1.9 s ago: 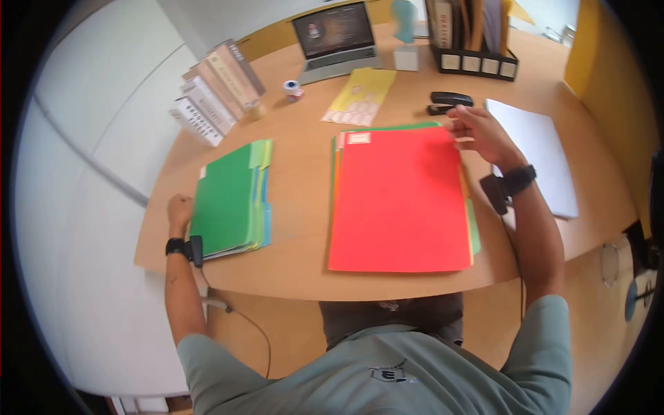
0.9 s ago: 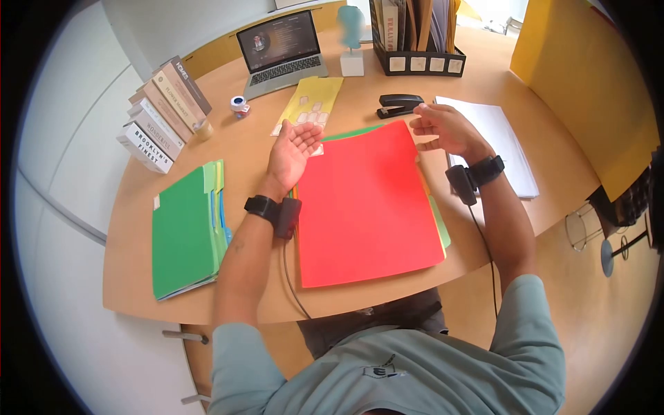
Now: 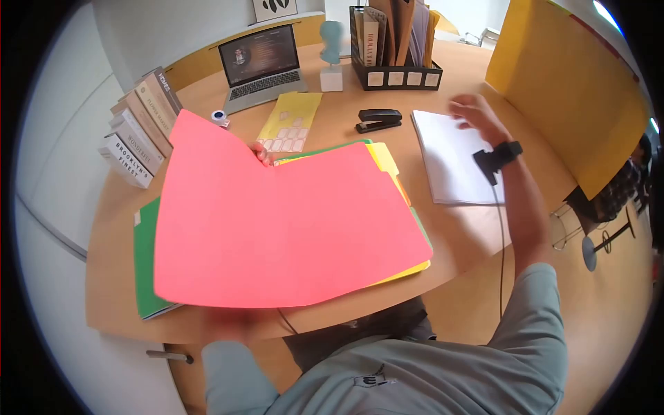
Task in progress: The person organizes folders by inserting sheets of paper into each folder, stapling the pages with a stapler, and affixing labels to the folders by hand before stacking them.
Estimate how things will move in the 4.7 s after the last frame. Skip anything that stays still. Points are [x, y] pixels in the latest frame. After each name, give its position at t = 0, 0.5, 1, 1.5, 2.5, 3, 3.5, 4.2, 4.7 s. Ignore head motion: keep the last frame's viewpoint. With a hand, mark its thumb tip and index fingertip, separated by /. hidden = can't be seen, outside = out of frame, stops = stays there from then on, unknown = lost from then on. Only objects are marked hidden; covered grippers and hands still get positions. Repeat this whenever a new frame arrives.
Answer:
white sheet of paper: [456, 158] [463, 155] [470, 149] [394, 143] [341, 221] [343, 220] [344, 219] [350, 221] [350, 221]
right hand: [448, 102]/[450, 109] [481, 146]/[487, 142] [496, 130]/[497, 132] [439, 113]/[440, 123] [385, 179]/[390, 189] [384, 181]/[393, 189] [383, 180]/[392, 189] [383, 162]/[396, 171] [368, 120]/[359, 107]

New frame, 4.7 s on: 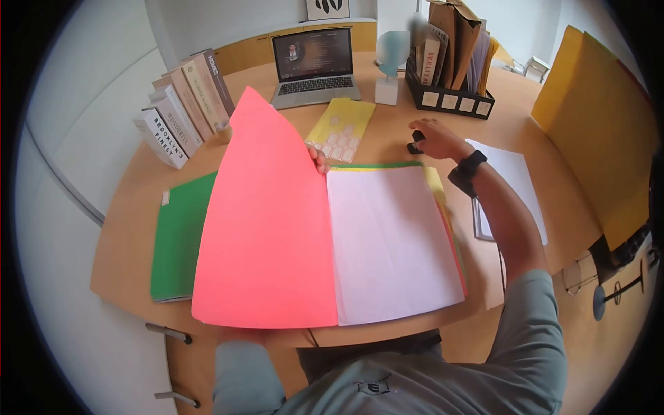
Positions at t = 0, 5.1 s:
right hand: [422, 142]/[415, 127] [434, 144]/[433, 134]

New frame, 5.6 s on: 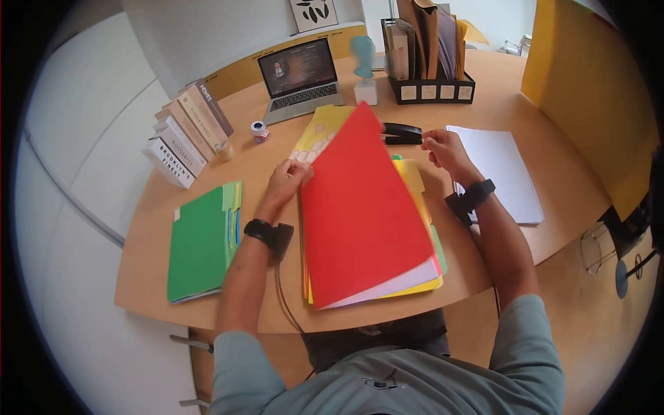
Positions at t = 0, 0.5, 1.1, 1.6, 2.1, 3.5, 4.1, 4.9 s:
red folder: [365, 218] [360, 232] [348, 232] [342, 232] [359, 240] [191, 251] [195, 245] [199, 243]
left hand: [306, 164]/[304, 166] [309, 184]/[303, 182] [300, 176]/[301, 175] [291, 166]/[295, 163] [326, 179]/[331, 173] [159, 232]/[166, 233] [169, 227]/[172, 229] [196, 191]/[196, 187]
right hand: [427, 140]/[422, 139] [349, 137]/[346, 137] [334, 157]/[335, 155] [301, 168]/[313, 164] [329, 158]/[337, 156] [441, 141]/[437, 144] [444, 147]/[440, 149] [476, 151]/[475, 140]

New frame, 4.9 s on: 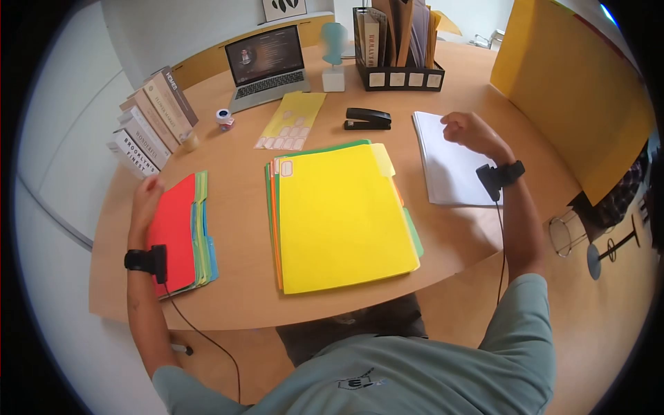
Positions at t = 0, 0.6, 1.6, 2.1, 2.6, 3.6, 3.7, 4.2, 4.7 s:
white sheet of paper: [456, 161] [456, 158] [452, 155] [457, 161] [467, 158] [433, 117] [435, 114] stops
left hand: [161, 184]/[161, 180] [298, 152]/[304, 156] [322, 163]/[315, 148] [326, 183]/[320, 152] [326, 182]/[313, 152] [327, 177]/[313, 157] [327, 175]/[318, 152] [372, 204]/[390, 175] [375, 174]/[373, 171]
right hand: [447, 136]/[446, 125] [456, 187]/[452, 158] [457, 184]/[452, 160] [467, 166]/[470, 143] [490, 155]/[493, 151] [467, 112]/[465, 109] [468, 109]/[466, 107] [474, 113]/[471, 111] [475, 113]/[471, 109]

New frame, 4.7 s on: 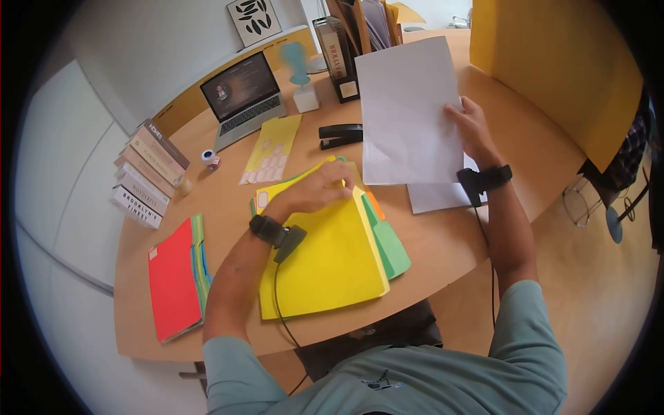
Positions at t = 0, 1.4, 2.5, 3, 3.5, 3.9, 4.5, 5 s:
yellow folder: [322, 249] [262, 245] [266, 256] stops
white sheet of paper: [410, 115] [332, 225] [334, 234] [340, 233] [336, 237] [334, 237] [338, 231] [329, 237]
left hand: [348, 195]/[346, 192] [196, 197]/[210, 192] [213, 196]/[227, 189] [216, 194]/[231, 187] [217, 194]/[232, 187] [216, 195]/[230, 188] [213, 189]/[227, 192] [215, 186]/[229, 191]
right hand: [446, 105]/[443, 101] [343, 206]/[338, 200] [350, 199]/[358, 205] [354, 197]/[361, 201] [368, 178]/[377, 167] [357, 175]/[361, 172] [361, 160]/[357, 153] [363, 162]/[362, 162]

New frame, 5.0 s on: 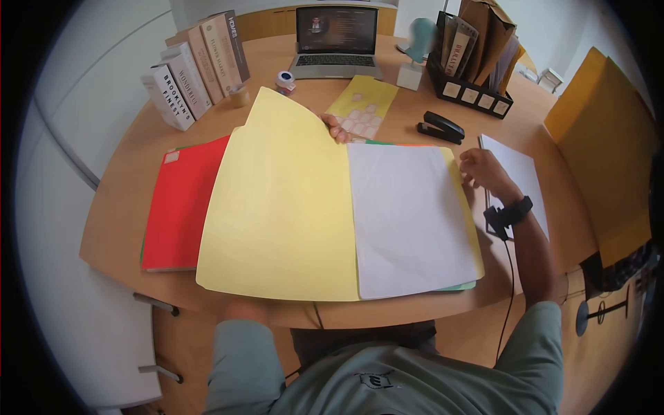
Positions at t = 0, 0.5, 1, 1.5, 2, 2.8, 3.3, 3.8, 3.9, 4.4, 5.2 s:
black stapler: [441, 128] [434, 124] [382, 131] [377, 140] [373, 148] [425, 116] [457, 126] stops
yellow folder: [331, 217] [337, 217] [340, 219] [336, 221] [334, 223] [329, 220] [364, 210] [391, 226] [397, 227] [397, 220] [424, 233]
white sheet of paper: [410, 220] [416, 225] [416, 227] [415, 230] [415, 236] [410, 230] [413, 241] hidden hidden hidden hidden
yellow sheet of labels: [362, 107] [362, 107] [362, 107] [362, 107] [362, 107] [362, 107] [362, 107] [362, 107] [362, 107] [358, 105] [349, 109]
left hand: [308, 112]/[332, 125] [316, 109]/[340, 125] [317, 102]/[343, 122] [323, 108]/[345, 126] [327, 111]/[350, 127] [336, 113]/[359, 127] [331, 121]/[327, 125] [334, 158]/[322, 152] [337, 154]/[327, 148] [328, 143]/[330, 146] [377, 155]/[383, 153]
right hand: [465, 165]/[461, 163] [442, 124]/[438, 111] [392, 131]/[382, 121] [391, 148]/[372, 135] [385, 155]/[370, 144] [428, 122]/[422, 110] [456, 106]/[454, 102] [380, 118]/[375, 119] [370, 125]/[371, 125] [371, 132]/[370, 132] [374, 137]/[370, 122]

